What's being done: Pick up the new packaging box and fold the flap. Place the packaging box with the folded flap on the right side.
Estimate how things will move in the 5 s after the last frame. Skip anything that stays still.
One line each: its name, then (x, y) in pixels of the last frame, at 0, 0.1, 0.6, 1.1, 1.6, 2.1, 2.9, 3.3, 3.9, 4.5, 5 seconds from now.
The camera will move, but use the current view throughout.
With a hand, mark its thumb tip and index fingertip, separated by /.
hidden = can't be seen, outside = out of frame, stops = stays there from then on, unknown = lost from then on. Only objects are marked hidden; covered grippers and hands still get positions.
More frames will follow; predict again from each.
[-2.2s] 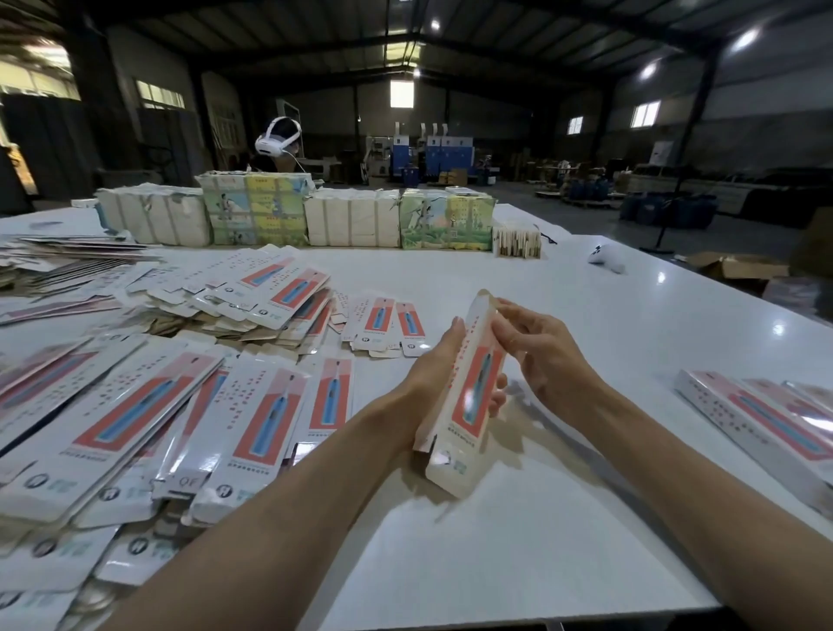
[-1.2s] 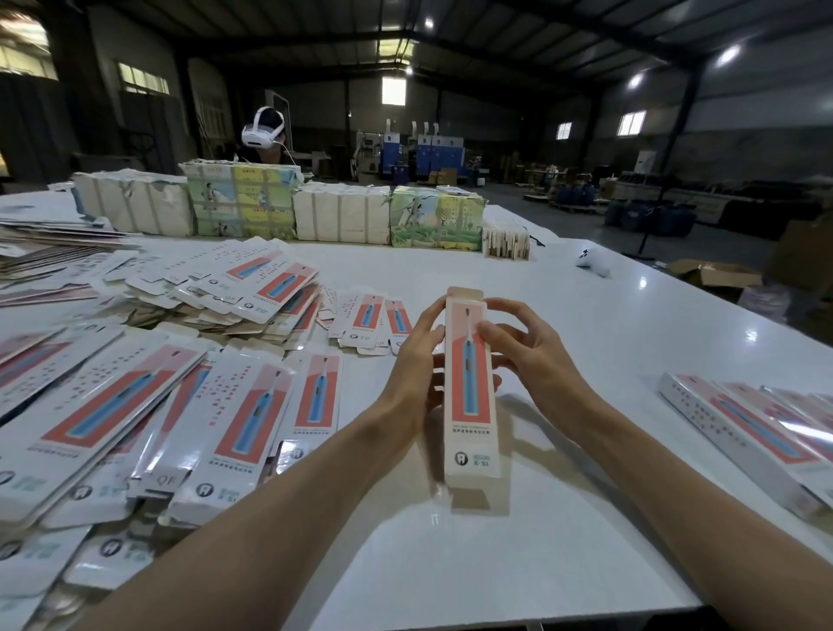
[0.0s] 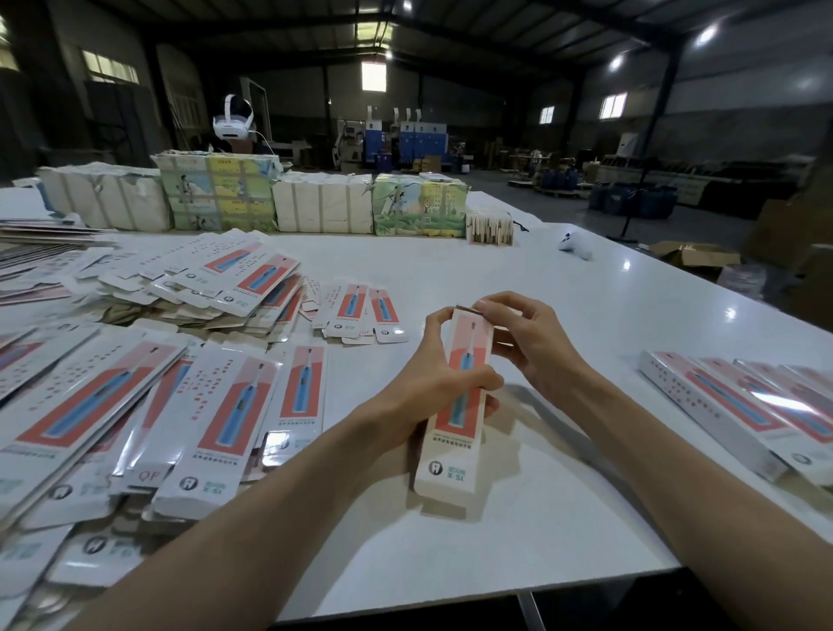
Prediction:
white and red toothbrush box: (458, 401) (458, 402) (461, 403) (442, 394) (458, 386) (529, 363) (710, 405) stops
white and red toothbrush box: (221, 420) (221, 420) (221, 420) (221, 420) (221, 420) (221, 420) (221, 420) (221, 420) (226, 431) (256, 367) (463, 389)
left hand: (501, 375)/(464, 311) (503, 374)/(465, 311) (505, 378)/(463, 299) (482, 360)/(442, 302) (463, 317)/(466, 326) (475, 324)/(497, 344) (504, 397)/(514, 405) (493, 369)/(503, 387) (278, 407)/(236, 379) (306, 341)/(280, 338) (480, 354)/(482, 348)
right hand: (482, 300)/(473, 313) (482, 303)/(473, 312) (482, 308)/(474, 316) (473, 308)/(461, 306) (471, 315)/(467, 298) (485, 335)/(492, 291) (555, 333)/(563, 330) (507, 338)/(501, 335) (507, 340)/(494, 339) (507, 337)/(493, 337) (522, 309)/(515, 293)

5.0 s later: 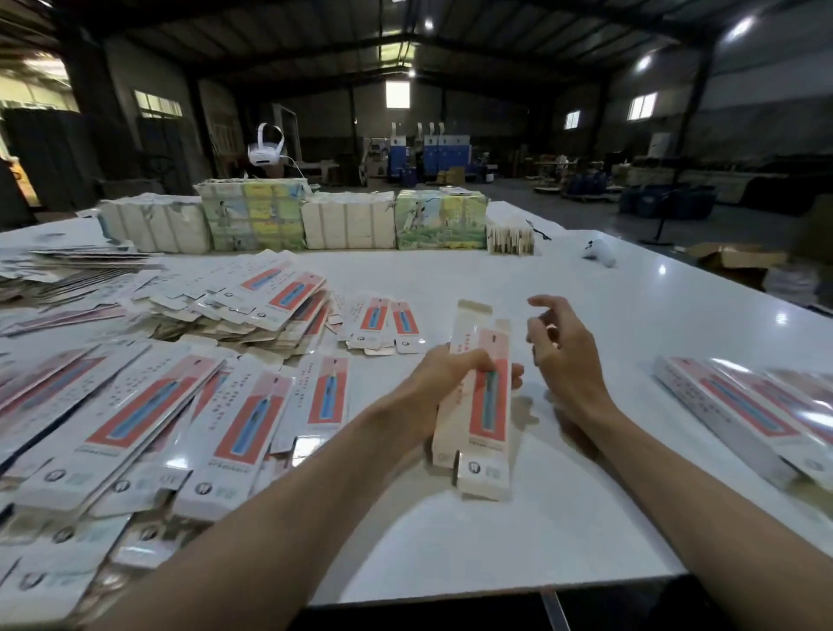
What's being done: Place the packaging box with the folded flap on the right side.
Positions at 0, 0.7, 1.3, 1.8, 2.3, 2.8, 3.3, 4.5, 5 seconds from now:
white and red toothbrush box: (478, 397) (477, 410) (468, 394) (490, 397) (476, 405) (481, 415) (480, 418) (475, 419) (460, 410)
left hand: (494, 364)/(497, 357) (479, 327)/(507, 367) (454, 329)/(487, 359) (489, 322)/(474, 300) (512, 374)/(471, 318) (526, 392)/(491, 331) (526, 394)/(490, 325) (524, 388)/(491, 323) (506, 377)/(468, 322)
right hand: (536, 319)/(529, 303) (501, 323)/(496, 328) (500, 321)/(499, 314) (506, 314)/(508, 307) (487, 331)/(479, 326) (514, 333)/(496, 325) (514, 326)/(503, 330) (519, 332)/(498, 328) (511, 352)/(495, 332)

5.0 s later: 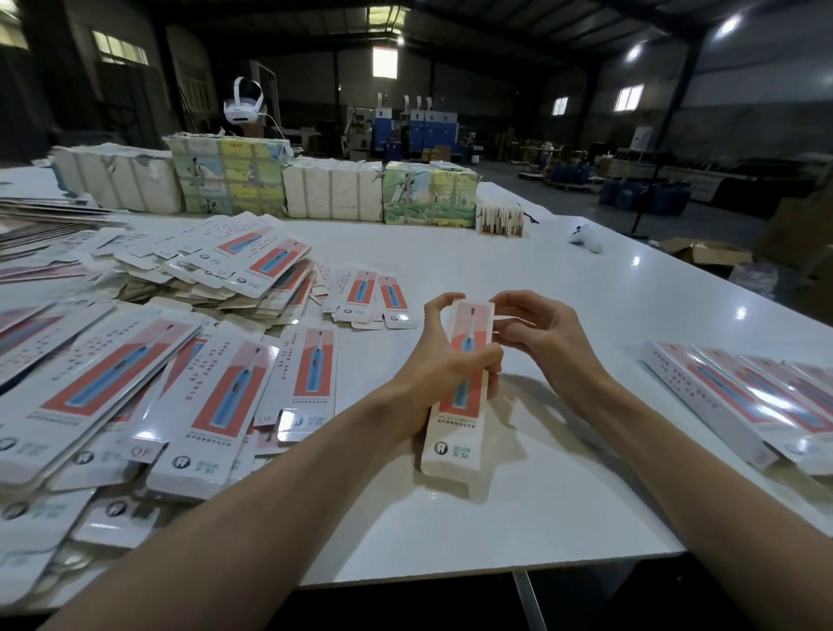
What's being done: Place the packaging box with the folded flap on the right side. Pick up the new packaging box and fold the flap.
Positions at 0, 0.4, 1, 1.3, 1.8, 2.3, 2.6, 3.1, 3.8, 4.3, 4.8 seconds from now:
white and red toothbrush box: (459, 385) (469, 379) (540, 354) (685, 406) (704, 397) stops
white and red toothbrush box: (219, 403) (219, 403) (219, 403) (219, 403) (219, 403) (219, 403) (219, 403) (240, 380) (480, 378) stops
left hand: (501, 355)/(464, 298) (500, 338)/(461, 311) (493, 323)/(517, 334) (534, 401)/(544, 403) (513, 390)/(538, 398) (492, 366)/(513, 367) (314, 334)/(287, 329) (283, 356)/(256, 342) (499, 345)/(490, 346) (450, 300)/(478, 342) (479, 300)/(511, 347)
right hand: (506, 331)/(491, 309) (498, 318)/(488, 300) (498, 333)/(516, 306) (626, 376)/(639, 354) (557, 331)/(564, 318) (497, 339)/(498, 330) (507, 332)/(493, 330) (503, 337)/(488, 337) (521, 302)/(515, 284) (487, 318)/(482, 315) (504, 305)/(491, 302)

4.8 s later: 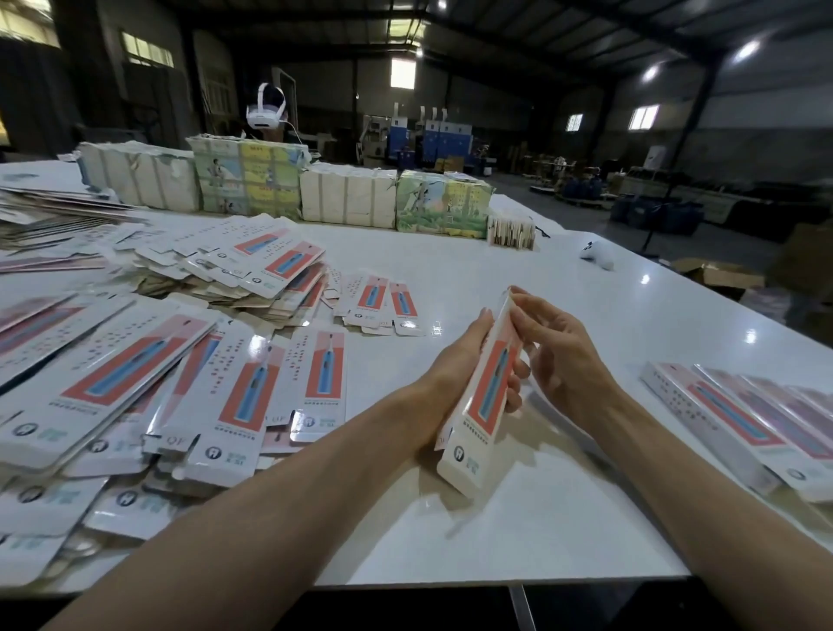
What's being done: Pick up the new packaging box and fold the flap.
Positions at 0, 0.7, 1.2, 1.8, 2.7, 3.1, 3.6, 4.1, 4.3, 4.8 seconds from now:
white and red toothbrush box: (483, 390) (486, 381) (478, 382) (488, 401) (489, 407) (488, 408) (476, 398) (476, 395) (484, 388) (519, 367)
left hand: (490, 311)/(520, 359) (458, 306)/(468, 292) (522, 358)/(479, 289) (534, 378)/(492, 315) (535, 385)/(496, 319) (536, 388)/(504, 308) (519, 370)/(480, 306) (521, 367)/(471, 308) (491, 322)/(499, 342) (497, 315)/(518, 336)
right hand: (515, 318)/(502, 314) (509, 314)/(516, 300) (508, 315)/(500, 303) (517, 325)/(503, 318) (523, 318)/(507, 321) (528, 326)/(508, 327) (523, 312)/(507, 306) (505, 324)/(497, 311) (505, 331)/(498, 313) (485, 350)/(502, 320)

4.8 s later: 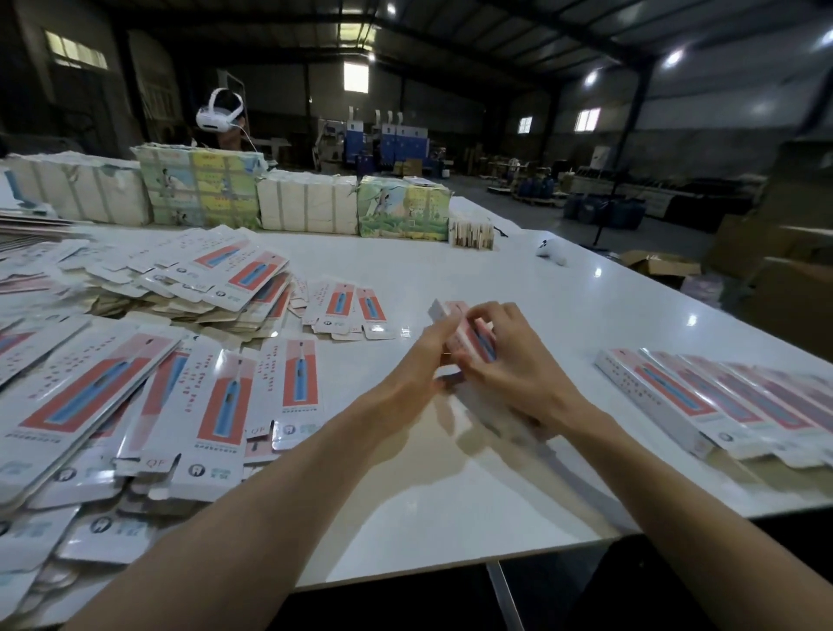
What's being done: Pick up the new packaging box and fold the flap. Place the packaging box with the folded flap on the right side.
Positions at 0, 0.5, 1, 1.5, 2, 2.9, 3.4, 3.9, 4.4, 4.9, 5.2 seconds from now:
white and red toothbrush box: (484, 362) (650, 410) (670, 397) stops
white and red toothbrush box: (212, 414) (212, 414) (212, 414) (212, 414) (208, 418) (384, 347) (437, 380) (442, 388) (432, 381) (448, 377) (444, 371)
left hand: (462, 315)/(483, 334) (476, 381)/(492, 382) (470, 360)/(476, 354) (433, 325)/(428, 321) (254, 402)/(203, 377) (407, 325)/(401, 319) (413, 300)/(449, 333) (420, 307)/(455, 345) (439, 310)/(458, 361) (418, 303)/(422, 299) (449, 302)/(437, 278)
right hand: (453, 348)/(467, 319) (615, 384)/(626, 366) (503, 325)/(508, 320) (483, 343)/(474, 340) (477, 345)/(464, 346) (482, 335)/(469, 338) (463, 317)/(459, 299) (455, 320)/(450, 316) (455, 312)/(454, 287) (462, 309)/(468, 294) (465, 305)/(467, 291)

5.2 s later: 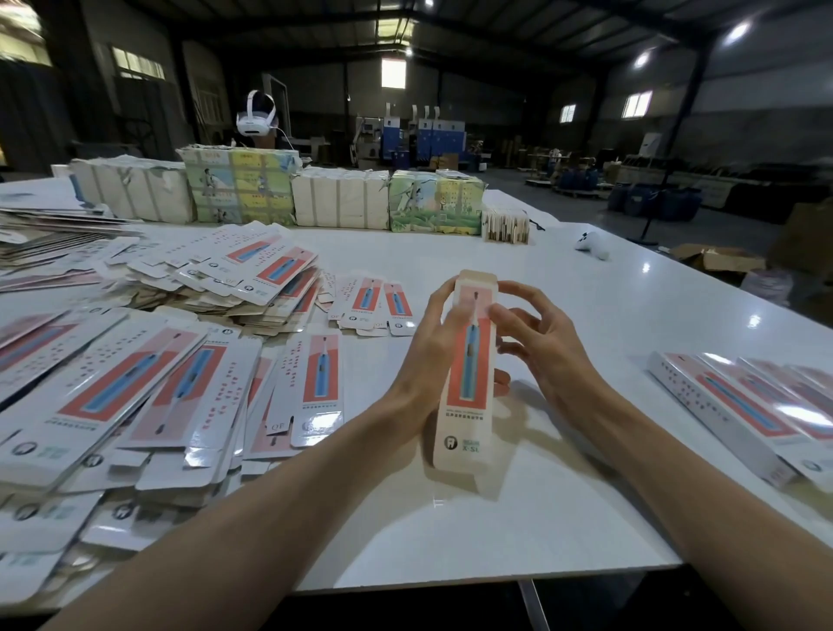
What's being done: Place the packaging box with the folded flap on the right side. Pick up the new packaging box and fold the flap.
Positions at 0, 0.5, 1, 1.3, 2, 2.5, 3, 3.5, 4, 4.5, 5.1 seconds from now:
white and red toothbrush box: (467, 371) (462, 385) (467, 396) (466, 400) (469, 403) (459, 394) (456, 398) (484, 383) (681, 412) (667, 396) (667, 396)
left hand: (473, 298)/(462, 272) (506, 350)/(464, 293) (515, 371)/(479, 313) (517, 374)/(484, 315) (519, 376)/(487, 297) (503, 363)/(471, 302) (503, 363)/(468, 306) (468, 300)/(479, 322) (494, 379)/(510, 381) (484, 373)/(500, 377) (329, 319)/(337, 321)
right hand: (491, 301)/(494, 286) (493, 312)/(481, 304) (514, 319)/(494, 311) (512, 309)/(496, 315) (517, 324)/(496, 320) (499, 313)/(491, 299) (491, 322)/(483, 314) (443, 363)/(463, 332) (638, 391)/(651, 366) (525, 333)/(532, 321) (505, 348)/(491, 346)

